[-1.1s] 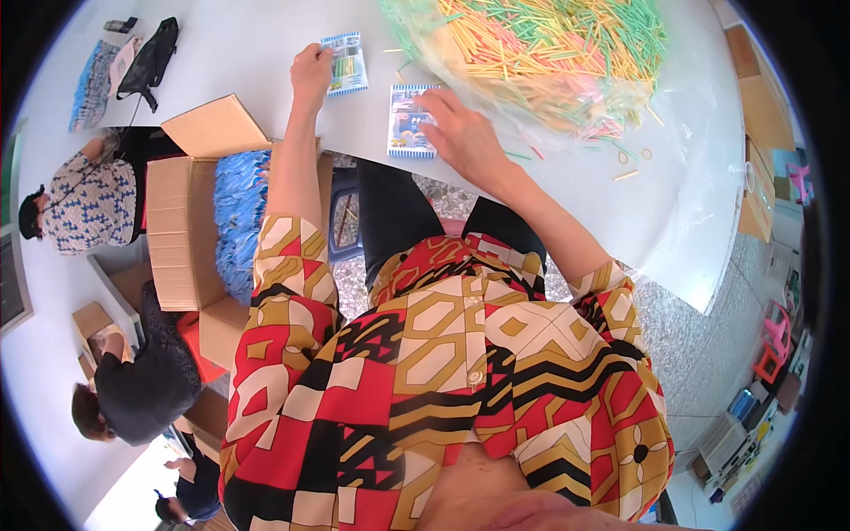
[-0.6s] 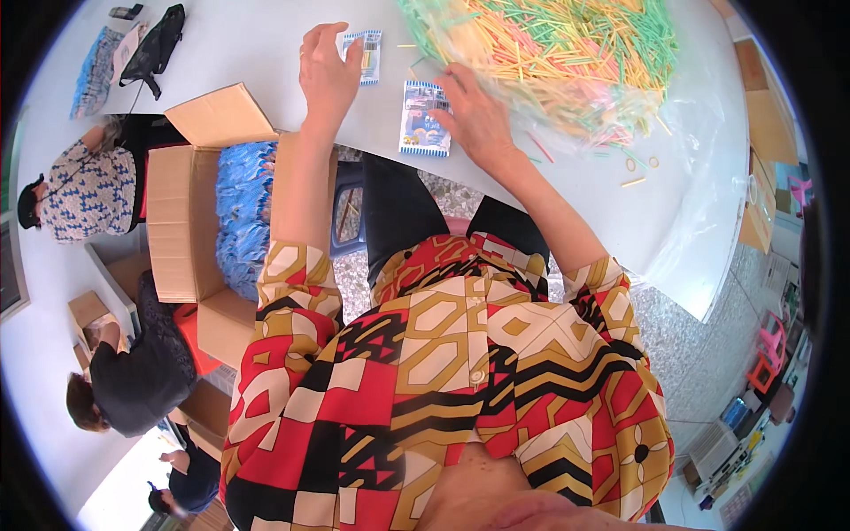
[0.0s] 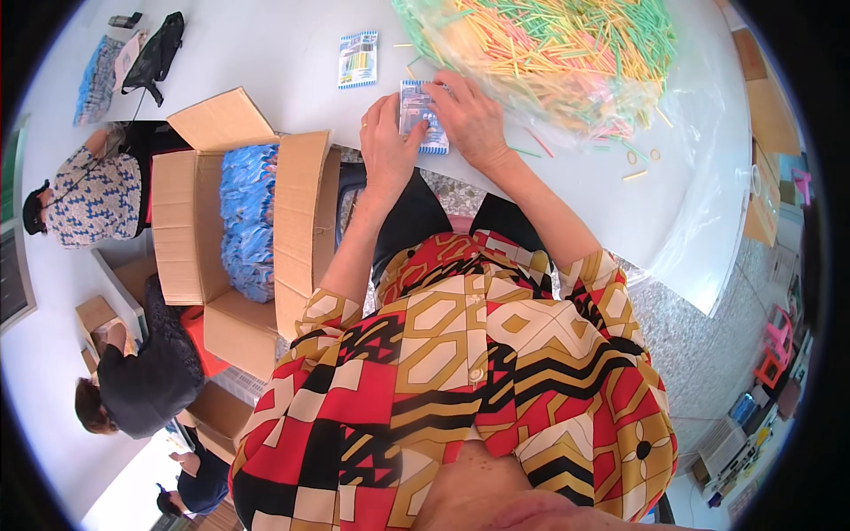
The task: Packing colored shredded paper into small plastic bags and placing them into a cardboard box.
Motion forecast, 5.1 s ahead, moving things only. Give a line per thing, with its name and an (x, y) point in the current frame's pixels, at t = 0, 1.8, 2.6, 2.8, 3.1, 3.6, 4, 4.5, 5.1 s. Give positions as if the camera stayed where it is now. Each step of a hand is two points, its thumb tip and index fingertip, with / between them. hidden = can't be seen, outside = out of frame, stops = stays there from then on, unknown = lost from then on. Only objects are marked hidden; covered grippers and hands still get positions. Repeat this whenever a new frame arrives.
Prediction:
bunch of empty blue-striped bags: (422, 115) (493, 160) (495, 168) (497, 159) (508, 153) (500, 145) (501, 149) (503, 149) (509, 152)
bunch of pink and yellow paper sticks: hidden hidden hidden hidden hidden hidden hidden (591, 42) (630, 48)
left hand: (420, 125)/(395, 96) (510, 158)/(525, 154) (501, 160)/(500, 161) (505, 156)/(506, 154) (516, 151)/(516, 149) (514, 147)/(516, 140) (514, 152)/(516, 143) (518, 154)/(521, 141) (521, 156)/(525, 145)
right hand: (436, 109)/(430, 90) (517, 144)/(512, 135) (511, 156)/(511, 142) (516, 156)/(513, 145) (529, 150)/(526, 142) (595, 56)/(608, 61) (592, 55)/(602, 52) (590, 48)/(590, 40) (646, 27)/(635, 26)

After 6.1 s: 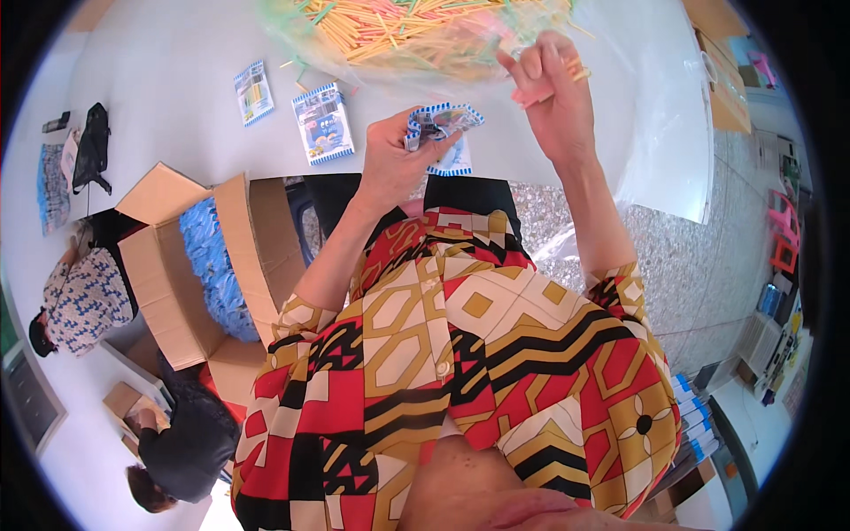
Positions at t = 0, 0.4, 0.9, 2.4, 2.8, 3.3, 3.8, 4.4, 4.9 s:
bunch of empty blue-striped bags: (441, 135) (446, 137) (444, 141) (399, 110) (339, 137) (289, 142) (297, 129) (312, 124) (330, 115)
small blue-striped plastic bag: hidden (473, 128) (471, 131) (418, 90) (346, 45) (273, 96) (258, 110) stops
bunch of pink and yellow paper sticks: (547, 85) (492, 83) (485, 92) (414, 66) (350, 58) (275, 100) (259, 112) stops
left hand: (453, 139)/(452, 125) (456, 142)/(453, 134) (459, 143)/(460, 136) (412, 107)/(415, 92) (354, 129)/(369, 115) (294, 133)/(316, 123) (328, 125)/(325, 113) (348, 117)/(336, 113) (365, 117)/(360, 106)
right hand: (546, 50)/(532, 46) (496, 48)/(460, 42) (479, 57)/(455, 58) (439, 65)/(422, 60) (356, 9)/(349, 2) (265, 72)/(264, 66) (332, 121)/(317, 94) (344, 124)/(333, 108) (378, 96)/(365, 89)

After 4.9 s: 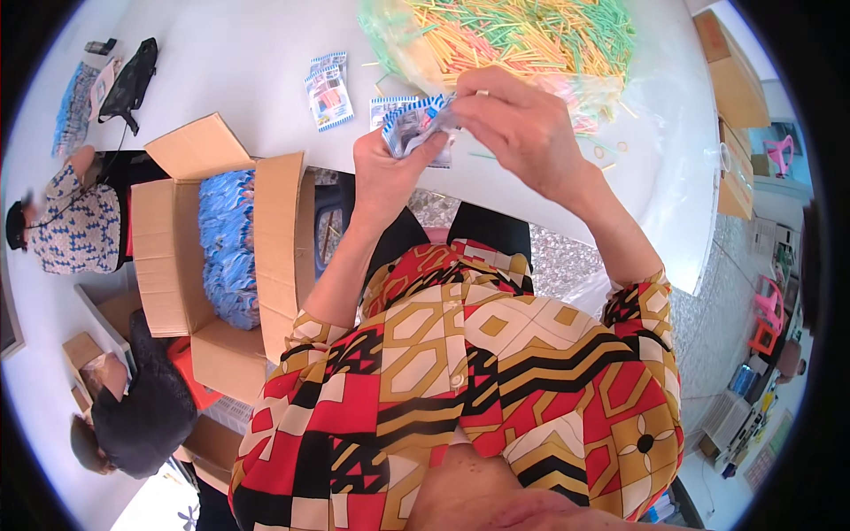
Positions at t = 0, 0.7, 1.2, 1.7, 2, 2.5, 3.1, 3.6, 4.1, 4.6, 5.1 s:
bunch of empty blue-striped bags: (416, 126) (437, 131) (441, 135) (447, 136) (449, 137) (449, 138) (451, 141) (447, 141) (444, 141) (449, 141) (436, 144)
bunch of yellow and orange paper sticks: hidden hidden hidden hidden hidden hidden hidden hidden hidden (541, 27) (571, 34)
left hand: (444, 138)/(439, 127) (455, 145)/(452, 129) (459, 147)/(455, 129) (465, 151)/(462, 132) (465, 152)/(464, 137) (466, 153)/(465, 137) (468, 154)/(467, 138) (463, 155)/(462, 140) (459, 156)/(458, 136) (459, 155)/(458, 135) (448, 156)/(443, 130)
right hand: (467, 123)/(462, 113) (512, 94)/(502, 78) (571, 71)/(571, 67) (553, 84)/(573, 88) (546, 80)/(559, 78) (548, 76)/(552, 65) (529, 56)/(549, 36) (519, 39)/(530, 25) (523, 36)/(529, 34) (530, 19)/(535, 20) (587, 17)/(581, 22)

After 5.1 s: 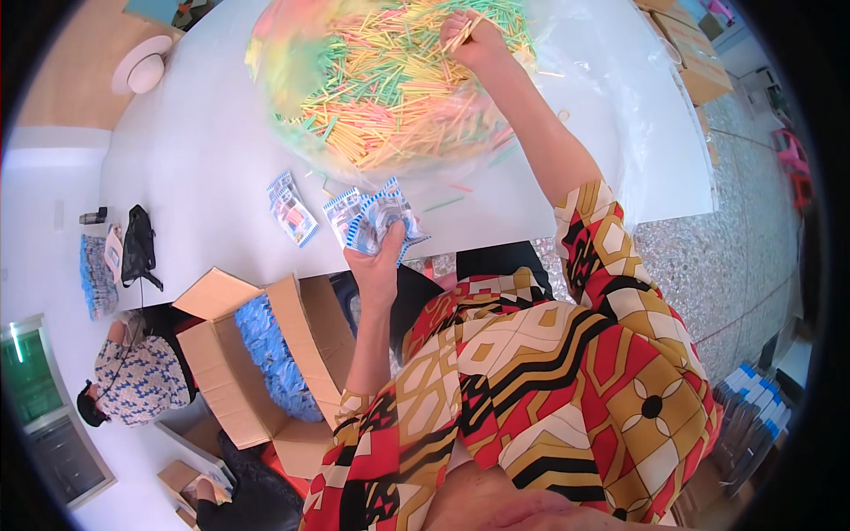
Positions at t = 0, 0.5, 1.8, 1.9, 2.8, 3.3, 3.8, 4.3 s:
bunch of empty blue-striped bags: (382, 220) (385, 222) (423, 217) (429, 215) (421, 226) (420, 229) (417, 220) (372, 185)
small blue-striped plastic bag: hidden hidden hidden hidden (453, 208) (457, 212) (453, 203) (402, 169)
bunch of yellow and orange paper sticks: (460, 36) (464, 44) (537, 159) (520, 166) (456, 199) (462, 195) (446, 188) (397, 131)
left hand: (397, 225)/(383, 205) (397, 228)/(383, 207) (439, 223)/(438, 206) (441, 223)/(441, 208) (435, 231)/(436, 223) (437, 232)/(438, 220) (443, 226)/(438, 210) (400, 185)/(393, 166)
right hand: (463, 9)/(459, 19) (477, 12)/(466, 17) (510, 147)/(504, 141) (516, 124)/(501, 124) (451, 107)/(419, 133) (434, 123)/(416, 153) (408, 156)/(393, 178) (366, 97)/(341, 111)

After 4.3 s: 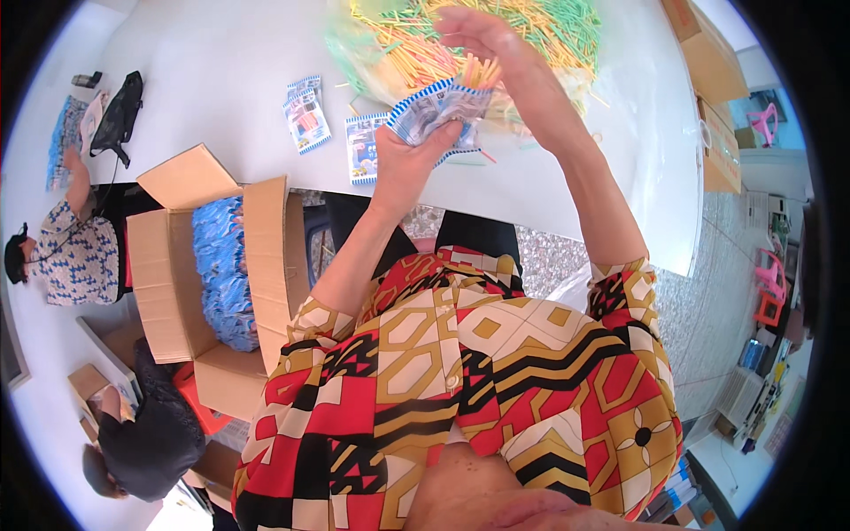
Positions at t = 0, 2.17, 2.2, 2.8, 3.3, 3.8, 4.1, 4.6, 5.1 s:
bunch of empty blue-striped bags: (428, 114) (371, 146) (371, 146) (392, 147) (421, 140) (415, 138) (414, 140) (409, 142) (405, 149)
small blue-striped plastic bag: (464, 113) (306, 131) stops
bunch of yellow and orange paper sticks: (475, 77) (306, 133) stops
bunch of green and yellow paper sticks: hidden hidden hidden hidden hidden hidden hidden (501, 35) (530, 44)
left hand: (458, 126)/(456, 106) (401, 148)/(392, 141) (401, 148)/(392, 141) (418, 151)/(411, 140) (444, 150)/(436, 138) (435, 150)/(425, 129) (434, 152)/(423, 130) (432, 154)/(421, 130) (425, 161)/(412, 134)
right hand: (496, 29)/(444, 30) (407, 143)/(394, 128) (410, 140)/(398, 127) (446, 156)/(438, 148) (491, 62)/(485, 52) (494, 53)/(496, 33) (497, 56)/(501, 42) (496, 42)/(498, 33) (542, 3)/(537, 13)

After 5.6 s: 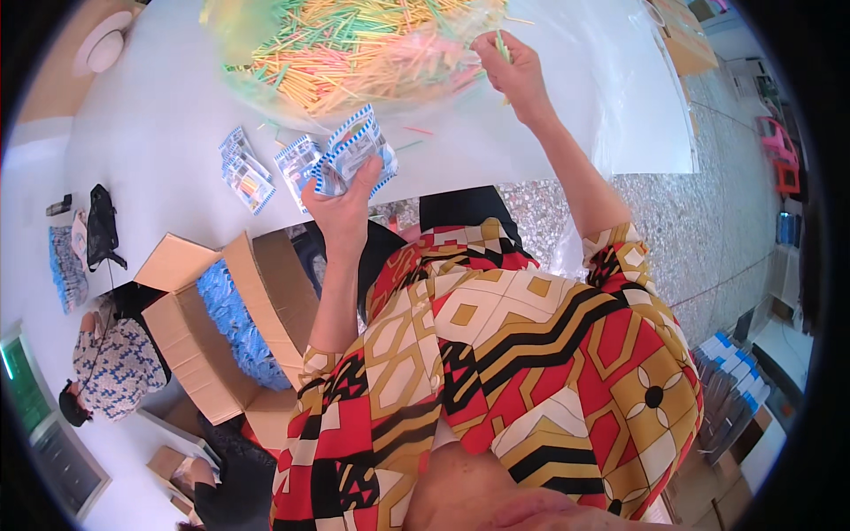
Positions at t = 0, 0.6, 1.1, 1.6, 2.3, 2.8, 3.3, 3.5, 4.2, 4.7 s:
bunch of empty blue-striped bags: (352, 155) (365, 157) (367, 156) (373, 157) (390, 155) (395, 164) (406, 173) (409, 175) (387, 152) (382, 150)
bunch of green and yellow paper sticks: (503, 53) (507, 64) (496, 77) (504, 81) (488, 103) (393, 131) (380, 161) (404, 141) (369, 137) (384, 131)
left hand: (372, 163)/(353, 142) (384, 164)/(367, 144) (387, 164)/(372, 141) (392, 165)/(375, 139) (406, 164)/(395, 143) (416, 176)/(408, 158) (424, 185)/(422, 165) (426, 188)/(424, 170) (407, 169)/(399, 152) (398, 161)/(391, 144)
right hand: (475, 42)/(469, 49) (487, 50)/(477, 59) (469, 70)/(473, 70) (477, 69)/(478, 68) (480, 44)/(468, 41) (374, 5)/(334, 23) (396, 83)/(353, 110) (387, 72)/(348, 103) (342, 101)/(318, 126) (344, 105)/(304, 121)

